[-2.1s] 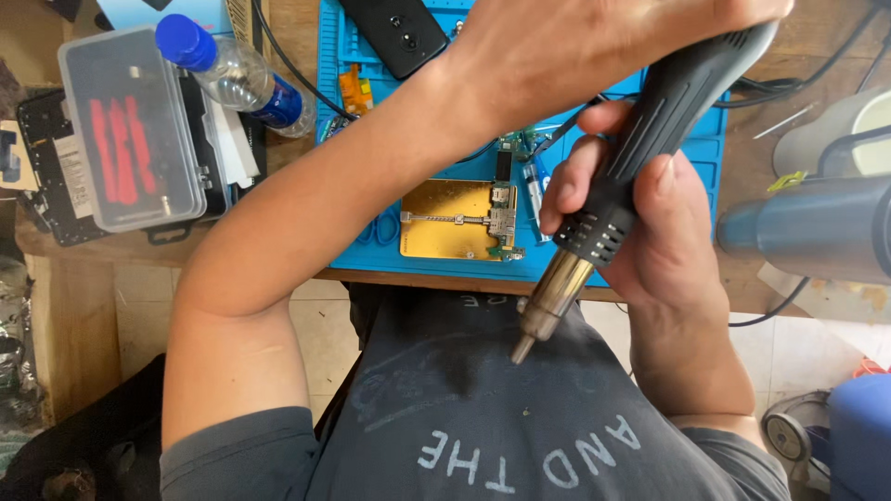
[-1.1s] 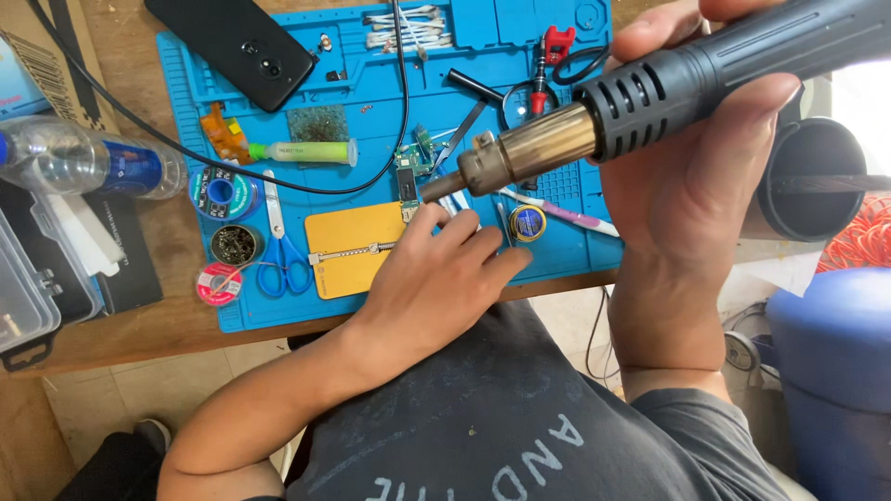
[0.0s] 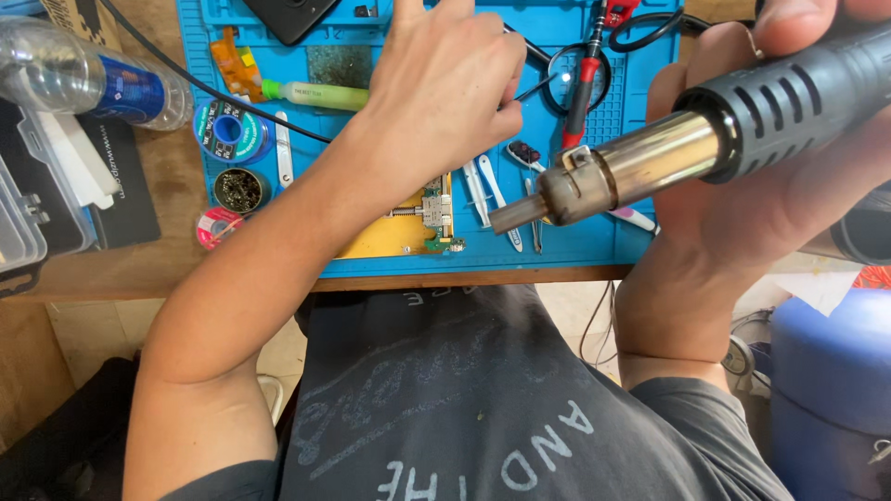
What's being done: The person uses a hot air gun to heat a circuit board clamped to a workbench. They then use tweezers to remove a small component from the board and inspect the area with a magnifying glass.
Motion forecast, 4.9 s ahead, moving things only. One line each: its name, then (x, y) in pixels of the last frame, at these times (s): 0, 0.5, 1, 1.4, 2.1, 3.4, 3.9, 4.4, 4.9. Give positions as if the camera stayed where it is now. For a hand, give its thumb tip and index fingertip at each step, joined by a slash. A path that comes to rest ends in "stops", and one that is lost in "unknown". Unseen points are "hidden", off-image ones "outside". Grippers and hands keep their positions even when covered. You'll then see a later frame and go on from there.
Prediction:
black hot air gun with metal nozzle: (821, 95) (782, 144) (747, 188) outside outside outside (724, 274) (604, 284) (568, 272)
black curved-tip tweezers: (526, 93) (358, 177) (300, 302) (304, 299) (273, 276) hidden (315, 287) (358, 278) (396, 270)
left hand: (503, 92)/(488, 102) (360, 193)/(341, 206) (319, 300)/(322, 297) (272, 313)/(300, 291) (264, 294)/(233, 289) (344, 321)/(372, 274) (327, 297)/(316, 245) (371, 252)/(407, 262) (394, 275)/(398, 255)
right hand: (886, 121)/(792, 49) outside/(801, 73) outside/(820, 128) outside outside (764, 362)/(865, 283) (842, 374)/(839, 256) (613, 336)/(647, 274) (561, 320)/(585, 265)

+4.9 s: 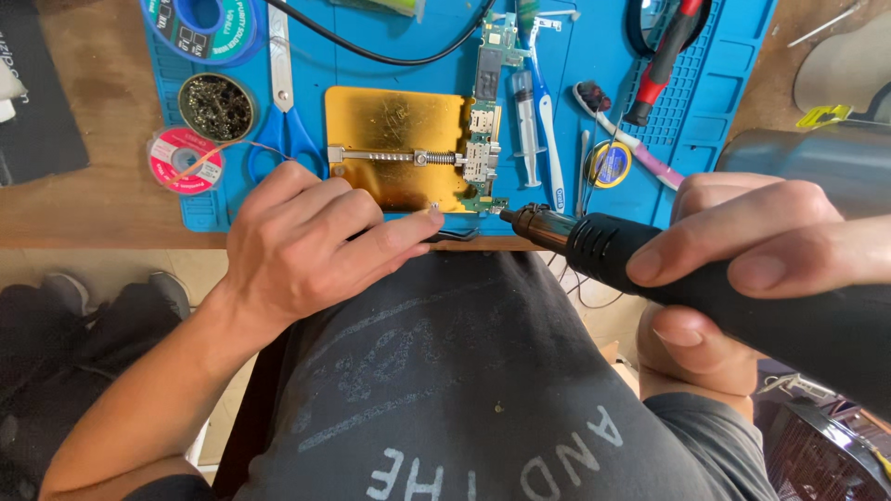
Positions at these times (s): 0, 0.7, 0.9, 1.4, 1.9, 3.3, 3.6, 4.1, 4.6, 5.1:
black hot air gun with metal nozzle: (710, 283) (709, 277) (710, 275) (704, 277) (708, 275) (709, 277) (707, 275) (709, 276) (711, 275) (727, 274)
black curved-tip tweezers: (433, 238) (456, 246) (465, 245) (429, 244) (435, 239) (490, 222) (487, 223) (487, 222) (488, 225) (488, 216)
left hand: (430, 243)/(437, 219) (437, 242)/(445, 242) (437, 237)/(457, 243) (459, 228)/(483, 233) (452, 221)/(486, 228) (464, 228)/(487, 226) (461, 229)/(483, 227) (457, 228)/(484, 227) (457, 228)/(484, 228) (465, 211)/(478, 216)
right hand: (677, 333)/(759, 284) (678, 326)/(765, 280) (673, 326)/(767, 277) (668, 322)/(755, 279) (672, 329)/(760, 274) (662, 322)/(767, 277) (661, 321)/(765, 276) (663, 323)/(764, 277) (669, 318)/(769, 272) (682, 307)/(800, 269)

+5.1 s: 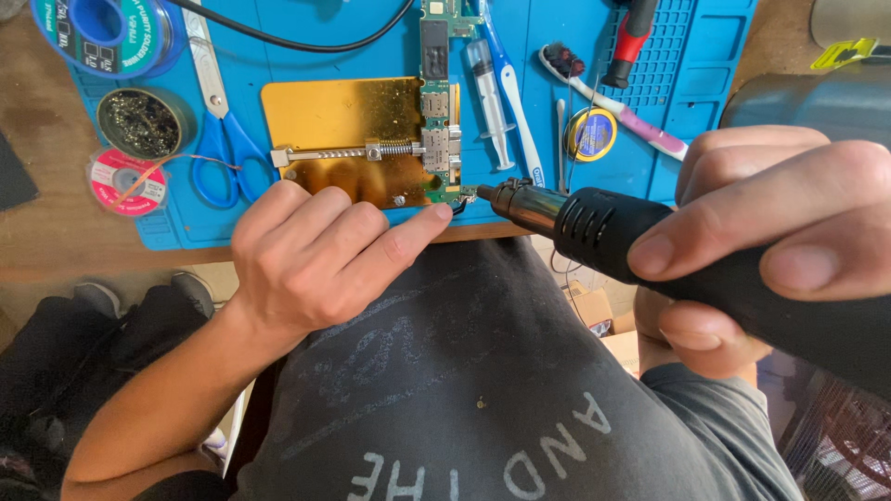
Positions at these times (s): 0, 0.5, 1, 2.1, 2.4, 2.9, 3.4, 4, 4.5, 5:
black hot air gun with metal nozzle: (713, 270) (710, 271) (714, 270) (694, 271) (696, 270) (695, 269) (700, 269) (694, 269) (694, 269) (685, 271)
left hand: (429, 207)/(444, 211) (436, 218)/(444, 205) (428, 222)/(452, 219) (417, 216)/(448, 213) (420, 218)/(448, 217) (426, 221)/(442, 220) (429, 226)/(442, 224) (423, 215)/(448, 214) stops
right hand: (667, 305)/(796, 268) (670, 316)/(784, 267) (673, 319)/(784, 271) (649, 316)/(755, 273) (651, 315)/(757, 271) (650, 318)/(755, 270) (665, 320)/(765, 269) (649, 321)/(752, 270) (648, 324)/(749, 270) (639, 322)/(741, 273)

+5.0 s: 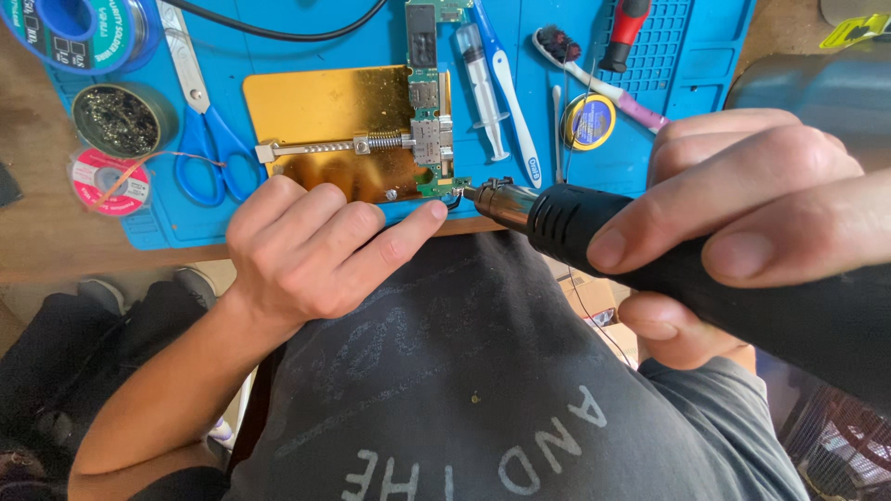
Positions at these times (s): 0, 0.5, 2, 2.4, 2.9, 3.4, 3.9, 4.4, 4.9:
right hand: (637, 318)/(743, 268) (634, 313)/(738, 263) (622, 318)/(728, 263) (623, 315)/(728, 264) (621, 313)/(727, 264) (621, 313)/(725, 263) (628, 314)/(727, 264) (634, 316)/(736, 267) (646, 308)/(743, 261)

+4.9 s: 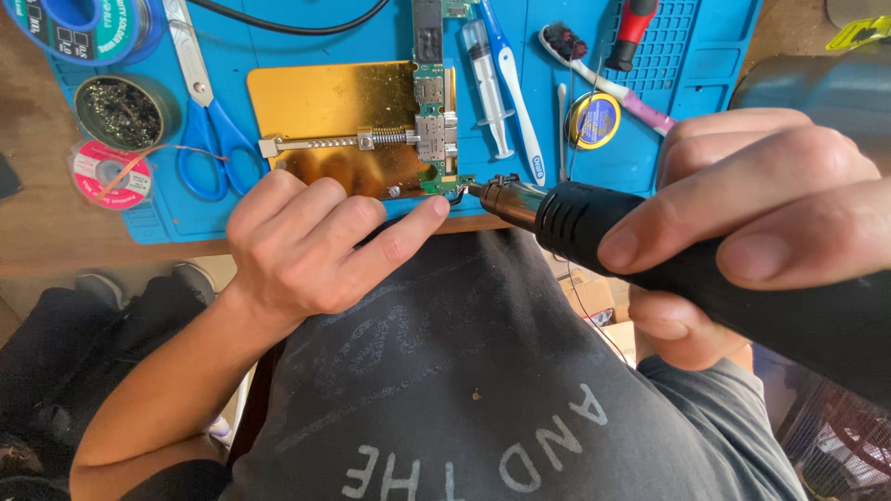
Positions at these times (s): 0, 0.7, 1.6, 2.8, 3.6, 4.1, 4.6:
right hand: (650, 309)/(750, 263) (652, 312)/(753, 263) (644, 311)/(743, 261) (640, 315)/(740, 265) (627, 315)/(734, 264) stops

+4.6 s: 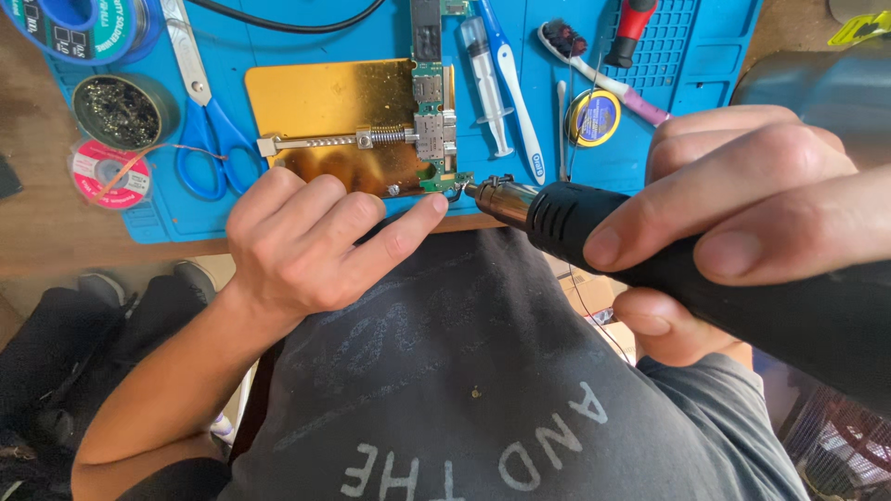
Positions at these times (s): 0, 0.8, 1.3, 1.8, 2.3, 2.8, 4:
black hot air gun with metal nozzle: (679, 263) (679, 263) (679, 264) (679, 264) (680, 265) (680, 264) (826, 203)
right hand: (629, 317)/(735, 263) (624, 314)/(734, 263) (627, 314)/(736, 263) (624, 314)/(740, 264) (622, 314)/(737, 264) (624, 314)/(739, 263) (851, 167)/(839, 137)

